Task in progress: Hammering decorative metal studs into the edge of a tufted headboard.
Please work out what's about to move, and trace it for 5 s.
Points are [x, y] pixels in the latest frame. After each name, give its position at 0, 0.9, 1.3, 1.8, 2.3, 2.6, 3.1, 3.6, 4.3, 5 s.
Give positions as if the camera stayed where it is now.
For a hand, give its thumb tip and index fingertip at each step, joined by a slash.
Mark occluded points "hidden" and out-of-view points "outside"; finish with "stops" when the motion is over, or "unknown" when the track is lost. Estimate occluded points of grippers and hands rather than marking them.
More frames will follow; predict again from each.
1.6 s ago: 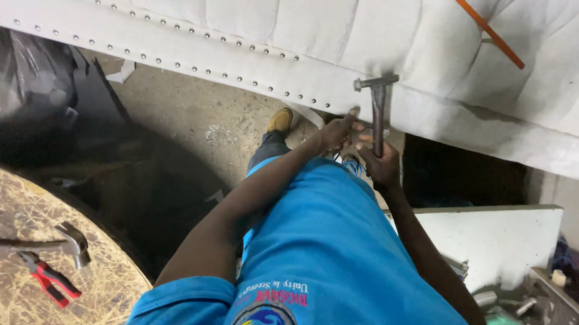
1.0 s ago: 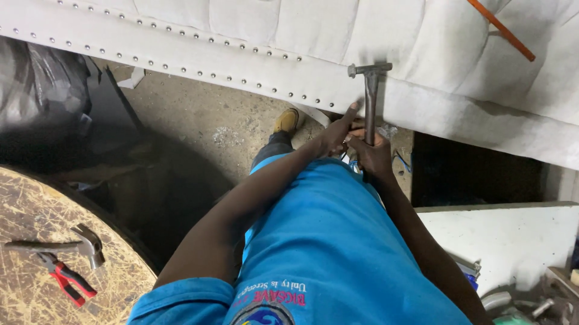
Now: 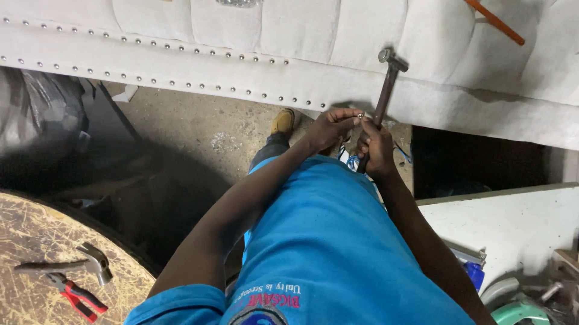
metal tack hammer: [385, 97] [372, 120] [357, 127] [360, 127] [359, 130] [378, 134] [353, 138] [368, 125] [357, 103] [360, 95]
silver upholstery stud: [360, 116] [333, 106] [332, 108] stops
left hand: [359, 118]/[362, 111] [332, 106]/[333, 104] [332, 109]/[334, 106] [335, 110]/[335, 107] [325, 120]/[325, 120] [322, 107]/[322, 115] [317, 106]/[316, 122] [339, 120]/[342, 132] [345, 112]/[348, 139] [342, 106]/[351, 121]
right hand: [362, 118]/[362, 125] [368, 144]/[366, 154] [365, 148]/[368, 149] [366, 153]/[371, 150] [366, 152]/[372, 149] [376, 155]/[379, 151] [360, 156]/[365, 151] [352, 153]/[357, 159] [342, 138]/[340, 137] [335, 128]/[335, 125]

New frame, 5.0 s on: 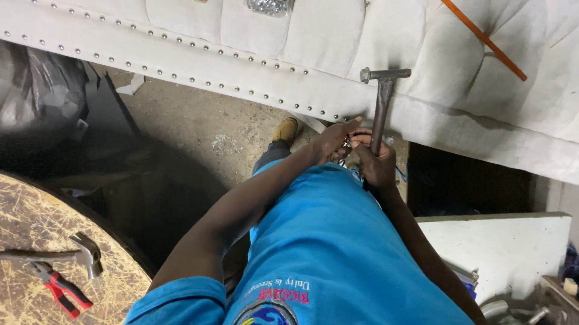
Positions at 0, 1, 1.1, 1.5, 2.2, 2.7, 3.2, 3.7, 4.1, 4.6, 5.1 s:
metal tack hammer: [382, 108] [397, 103] [396, 102] [384, 109] [370, 124] [352, 87] [341, 96] [343, 89] [353, 94] [340, 103] [350, 96]
silver upholstery stud: hidden [362, 123] [362, 124] [340, 102] [319, 70] [318, 72] stops
left hand: [361, 118]/[366, 133] [360, 128]/[357, 126] [359, 129]/[358, 125] [337, 109]/[341, 106] [321, 75]/[323, 74] [319, 76]/[321, 73] [320, 77]/[322, 76] [307, 90]/[304, 83] [309, 90]/[306, 85] [309, 91]/[306, 87] [340, 100]/[355, 118]
right hand: [355, 138]/[353, 135] [369, 127]/[364, 130] [366, 128]/[360, 131] [362, 132]/[356, 136] [364, 140]/[352, 145] [355, 122]/[355, 110] [350, 122]/[350, 109] [343, 126]/[350, 110] [351, 132]/[358, 116] [345, 125]/[354, 112] [334, 133]/[338, 125]

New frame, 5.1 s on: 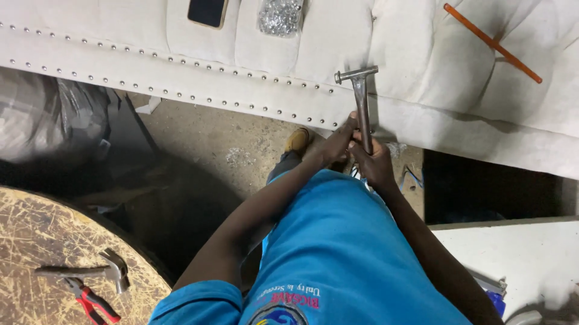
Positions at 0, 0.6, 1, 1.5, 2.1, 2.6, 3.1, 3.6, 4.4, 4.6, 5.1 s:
metal tack hammer: [363, 108] [366, 109] [356, 117] [342, 125] [348, 113] [359, 113] [378, 113] [407, 92] [384, 72] [385, 71] [382, 66]
silver upholstery stud: hidden hidden hidden hidden hidden hidden hidden [373, 117] [348, 90] [347, 89] [341, 92]
left hand: [353, 113]/[369, 129] [355, 116]/[364, 135] [327, 124]/[336, 132] [319, 129]/[326, 138] [321, 130]/[328, 137] [330, 125]/[342, 130] [367, 115]/[370, 139] [352, 119]/[360, 117] [333, 94]/[335, 92] [340, 83]/[337, 91] [342, 89]/[344, 88]
right hand: [349, 145]/[352, 137] [354, 141]/[354, 150] [370, 137]/[372, 138] [356, 136]/[372, 140] [364, 130]/[374, 131] [348, 143]/[347, 141] [361, 143]/[361, 145] [378, 115]/[372, 119] [350, 86]/[348, 92] stops

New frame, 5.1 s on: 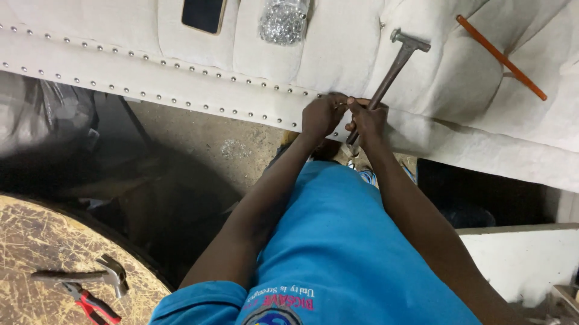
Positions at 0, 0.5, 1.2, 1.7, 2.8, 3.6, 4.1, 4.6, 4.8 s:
metal tack hammer: [388, 79] [394, 101] [380, 129] [371, 125] [375, 126] [373, 134] [370, 123] [382, 118] [375, 123]
left hand: [347, 104]/[349, 102] [345, 105]/[346, 101] [348, 107]/[347, 103] [348, 106]/[347, 102] [339, 114]/[338, 111] [338, 114]/[337, 111] [338, 115]/[338, 109] [335, 123]/[335, 119] [337, 123]/[337, 120]
right hand: [351, 97]/[353, 103] [392, 127]/[373, 134] [383, 157]/[378, 155] [374, 150]/[371, 149] [377, 153]/[371, 152] [377, 156]/[378, 159] [374, 150]/[370, 154] [390, 146]/[388, 132] [382, 146]/[378, 135]

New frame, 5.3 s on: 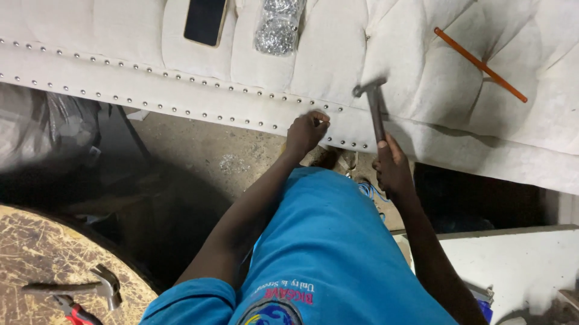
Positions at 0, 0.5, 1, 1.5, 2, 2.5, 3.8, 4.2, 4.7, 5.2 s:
metal tack hammer: [376, 116] [384, 120] [375, 122] [411, 109] [399, 100] [396, 97] [380, 133] [373, 135] stops
silver upholstery stud: hidden hidden hidden [372, 135] [342, 111] [346, 111] [350, 114] stops
left hand: [327, 126]/[328, 123] [337, 119]/[346, 120] [367, 132]/[369, 150] [363, 130]/[365, 145] [346, 116]/[342, 112] [349, 114]/[347, 111] [350, 115]/[350, 111] [343, 117]/[343, 110] [345, 119]/[339, 120] [341, 129]/[338, 128]
right hand: [383, 141]/[382, 130] [363, 149]/[362, 145] [358, 148]/[356, 149] [375, 134]/[378, 131] [363, 112]/[371, 113] [355, 111]/[366, 112] [376, 161]/[378, 147] [371, 156]/[371, 153] [374, 155]/[369, 160] [371, 158]/[373, 161]

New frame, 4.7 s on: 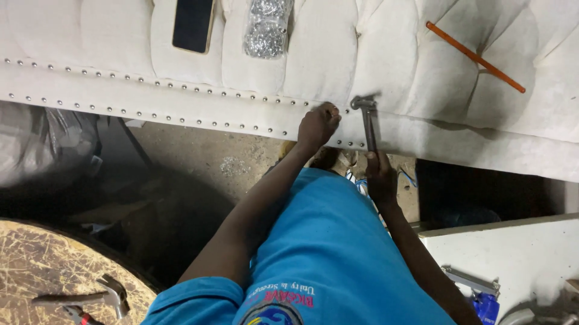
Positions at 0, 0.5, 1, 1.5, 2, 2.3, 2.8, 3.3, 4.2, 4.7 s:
metal tack hammer: [369, 129] [367, 132] [361, 138] [374, 130] [365, 124] [374, 125] [414, 123] [416, 132] [394, 141] [383, 134]
silver upholstery stud: hidden hidden hidden hidden hidden hidden [378, 143] [380, 143] [367, 112] [367, 112]
left hand: [341, 117]/[335, 119] [337, 127]/[334, 126] [336, 127]/[335, 126] [337, 126]/[333, 125] [362, 123]/[369, 130] [356, 116]/[377, 137] [375, 143]/[377, 139] [382, 143]/[383, 137] [366, 115]/[368, 113] [369, 114]/[368, 113]
right hand: [372, 153]/[366, 157] [368, 155]/[371, 158] [366, 158]/[366, 163] [374, 153]/[368, 160] [348, 150]/[351, 147] [356, 145]/[354, 143] [380, 147]/[380, 142] [385, 148]/[385, 146] [394, 168]/[383, 166] [377, 164]/[381, 160]

